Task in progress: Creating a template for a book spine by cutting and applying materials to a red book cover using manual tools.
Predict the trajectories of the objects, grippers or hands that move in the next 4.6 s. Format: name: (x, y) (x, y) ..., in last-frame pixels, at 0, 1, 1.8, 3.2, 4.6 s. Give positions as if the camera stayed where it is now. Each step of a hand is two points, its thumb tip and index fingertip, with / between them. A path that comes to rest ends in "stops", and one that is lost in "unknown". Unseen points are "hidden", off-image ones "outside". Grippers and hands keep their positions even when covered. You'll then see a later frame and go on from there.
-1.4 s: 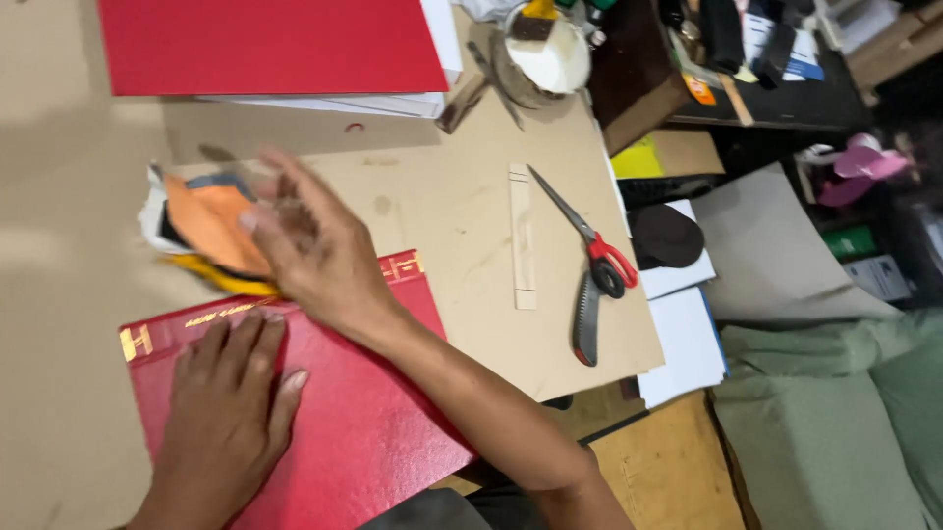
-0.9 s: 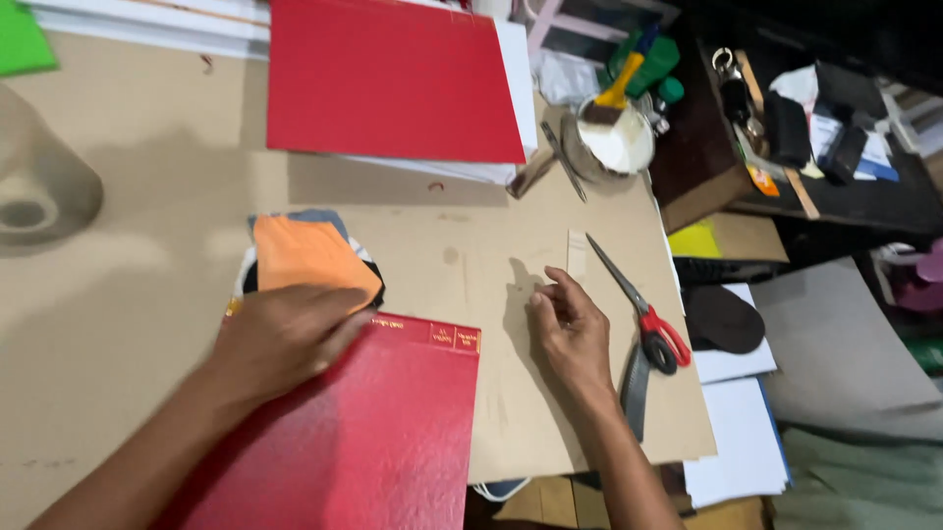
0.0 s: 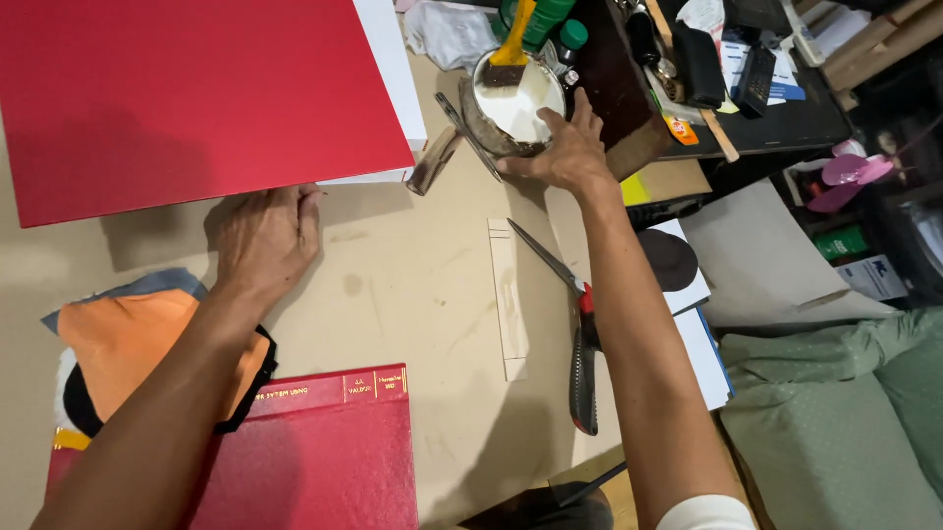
small curled red scrap: (320, 191) (333, 201) (520, 352) hidden hidden
left hand: (310, 199)/(304, 203) (318, 207)/(321, 207) (497, 352)/(495, 357) (488, 276)/(489, 260) (490, 280)/(494, 259)
right hand: (499, 168)/(543, 109) (566, 168)/(543, 141) (507, 357)/(543, 295) (511, 269)/(517, 233) (529, 270)/(501, 260)

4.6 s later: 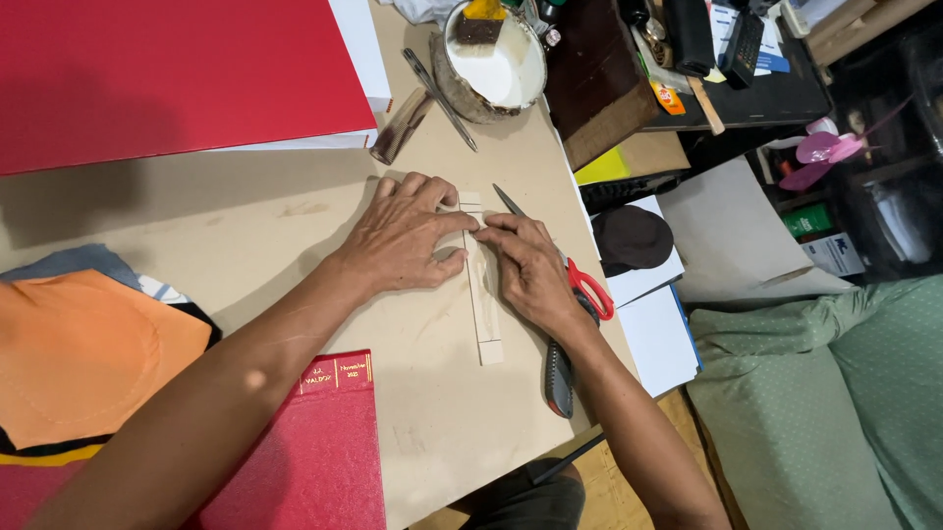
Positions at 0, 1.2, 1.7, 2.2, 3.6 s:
left hand: (462, 258)/(466, 234) (460, 258)/(469, 215) (466, 273)/(472, 258) stops

